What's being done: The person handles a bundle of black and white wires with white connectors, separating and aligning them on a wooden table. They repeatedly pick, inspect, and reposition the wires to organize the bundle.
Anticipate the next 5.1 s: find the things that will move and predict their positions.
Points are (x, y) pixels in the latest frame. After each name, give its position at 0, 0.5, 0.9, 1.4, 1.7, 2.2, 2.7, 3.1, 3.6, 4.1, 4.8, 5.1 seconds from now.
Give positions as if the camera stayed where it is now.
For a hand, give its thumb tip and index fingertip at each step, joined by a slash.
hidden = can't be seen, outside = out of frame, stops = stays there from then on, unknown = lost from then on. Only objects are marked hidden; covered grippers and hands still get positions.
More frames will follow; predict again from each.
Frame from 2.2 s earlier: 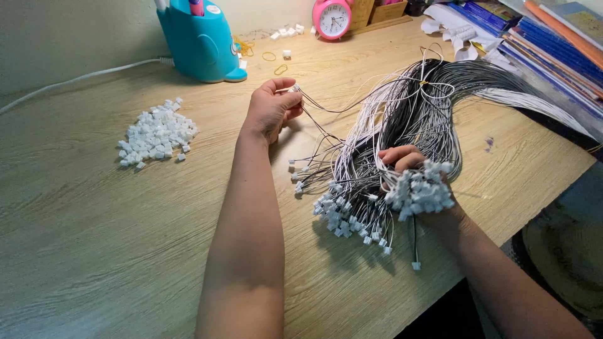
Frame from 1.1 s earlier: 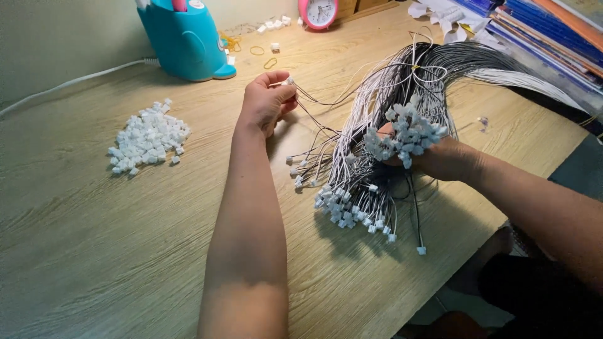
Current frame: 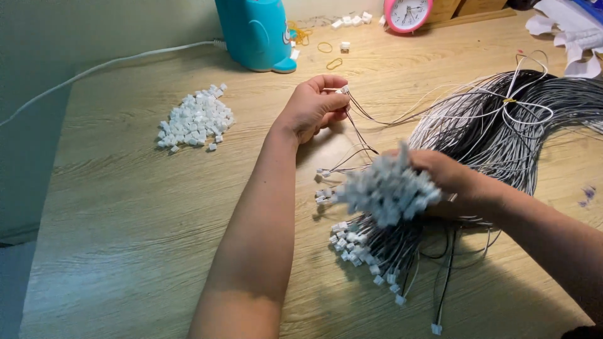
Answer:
bundle of black and white wires with connectors: (466, 169) (461, 172) (465, 171) (477, 172) (478, 179) (473, 189) (474, 189) (474, 187) stops
looped wire with yellow tie: (508, 100) (512, 99) (514, 100) (523, 100) (522, 102) (519, 104) stops
single wire pair with white connector: (353, 121) (355, 120) (355, 120) (356, 120) (356, 99) (356, 115) (353, 112) (353, 113) stops
right hand: (402, 203)/(387, 188) (422, 124)/(412, 120) (423, 124)/(413, 120) (441, 111)/(418, 114) (378, 166)/(380, 147) (395, 247)/(396, 192) (365, 220)/(367, 207) (399, 190)/(386, 181) (441, 193)/(418, 183) (440, 207)/(419, 197) (427, 217)/(433, 202) (432, 193)/(442, 178)

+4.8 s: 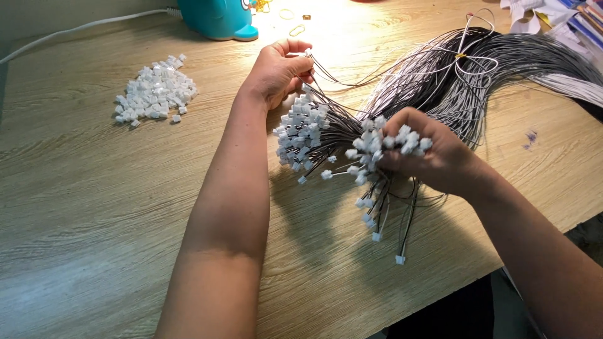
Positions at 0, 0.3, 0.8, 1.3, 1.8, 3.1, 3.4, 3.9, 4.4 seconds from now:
right hand: (384, 161)/(388, 146) (388, 138)/(396, 124) (383, 142)/(383, 133) (373, 172)/(365, 156) (374, 217)/(360, 195) (391, 94)/(393, 99) (397, 84)/(396, 90) (401, 102)/(392, 102) (428, 186)/(414, 159)

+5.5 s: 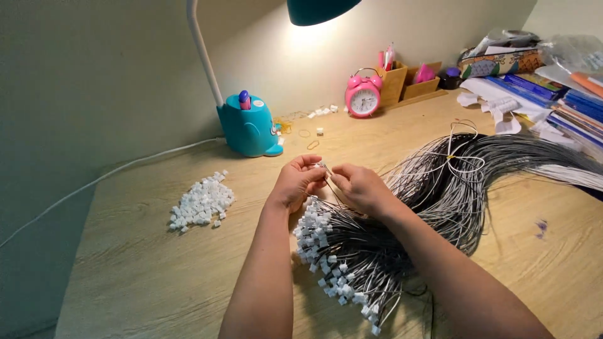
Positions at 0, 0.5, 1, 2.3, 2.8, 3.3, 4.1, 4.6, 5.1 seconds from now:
looped wire with yellow tie: (449, 157) (445, 157) (442, 157) (444, 157) (434, 159) (433, 162) (447, 156) stops
right hand: (334, 177)/(331, 171) (336, 171)/(336, 173) (325, 182)/(328, 181) (330, 181)/(332, 185) (315, 201)/(318, 202) (320, 210)/(322, 209) (359, 150)/(359, 163) (331, 184)/(339, 187) (339, 179)/(341, 187)

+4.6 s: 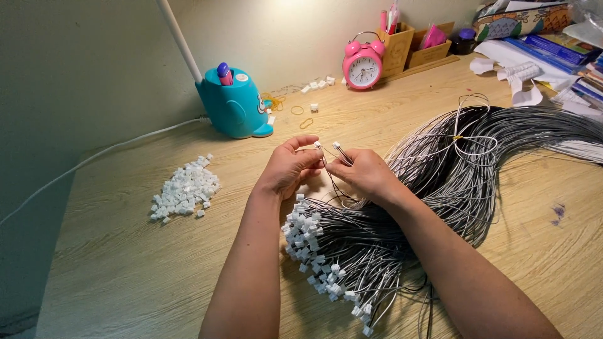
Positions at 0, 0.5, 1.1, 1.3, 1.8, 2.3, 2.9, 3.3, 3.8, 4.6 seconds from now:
left hand: (323, 154)/(316, 140) (323, 153)/(317, 141) (314, 143)/(319, 145) (314, 144)/(319, 146) (315, 147)/(321, 149) (316, 152)/(322, 149) (319, 157)/(323, 150) stops

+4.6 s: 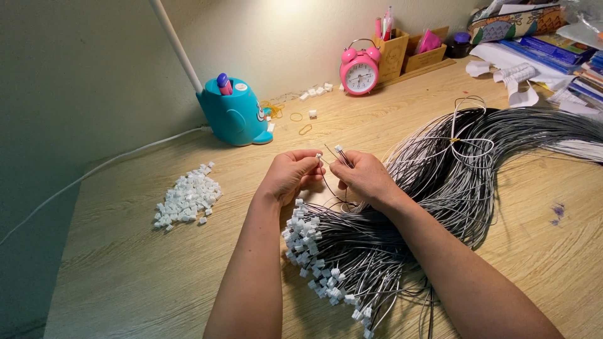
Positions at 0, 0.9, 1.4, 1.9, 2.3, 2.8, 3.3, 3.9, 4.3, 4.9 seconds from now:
looped wire with yellow tie: (453, 140) (453, 140) (453, 139) (452, 139) (453, 140) (456, 136) (454, 137) (459, 130) outside (391, 53)
left hand: (320, 163)/(324, 155) (317, 160)/(321, 153) (316, 159)/(316, 151) (316, 159)/(316, 150) (317, 160)/(316, 150) (313, 163)/(312, 149) stops
right hand: (331, 168)/(336, 175) (330, 168)/(332, 176) (330, 170)/(330, 178) (341, 167)/(328, 168) (340, 159)/(329, 156) (327, 97)/(319, 97) (327, 170)/(322, 147) (455, 126)/(451, 125) outside (391, 43)/(391, 46)

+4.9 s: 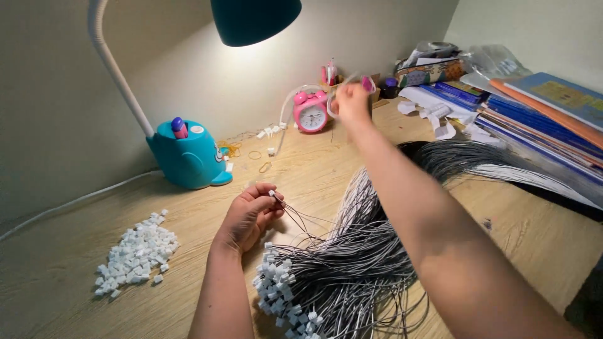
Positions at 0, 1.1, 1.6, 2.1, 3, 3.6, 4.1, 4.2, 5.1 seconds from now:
bundle of black and white wires with connectors: (379, 243) (379, 243) (396, 243) (389, 250) (408, 275) (414, 268) (416, 264) (416, 264) (406, 242)
looped wire with yellow tie: (337, 96) (319, 149) stops
single wire pair with white connector: (292, 212) (292, 222) (259, 261) (251, 255) (272, 257) (316, 246) stops
left hand: (275, 202)/(274, 187) (269, 213)/(269, 195) (262, 272)/(268, 251) (258, 264)/(263, 247) (260, 259)/(262, 244) (261, 238)/(257, 223) (301, 255)/(302, 253) (305, 262)/(306, 258) outside/(334, 260)
right hand: (337, 88)/(337, 90) (432, 265)/(399, 223) (407, 250)/(397, 231) (401, 259)/(387, 241) (399, 309)/(388, 267) (406, 308)/(385, 272) (408, 300)/(394, 257) (408, 301)/(397, 246) (389, 258)/(385, 247)

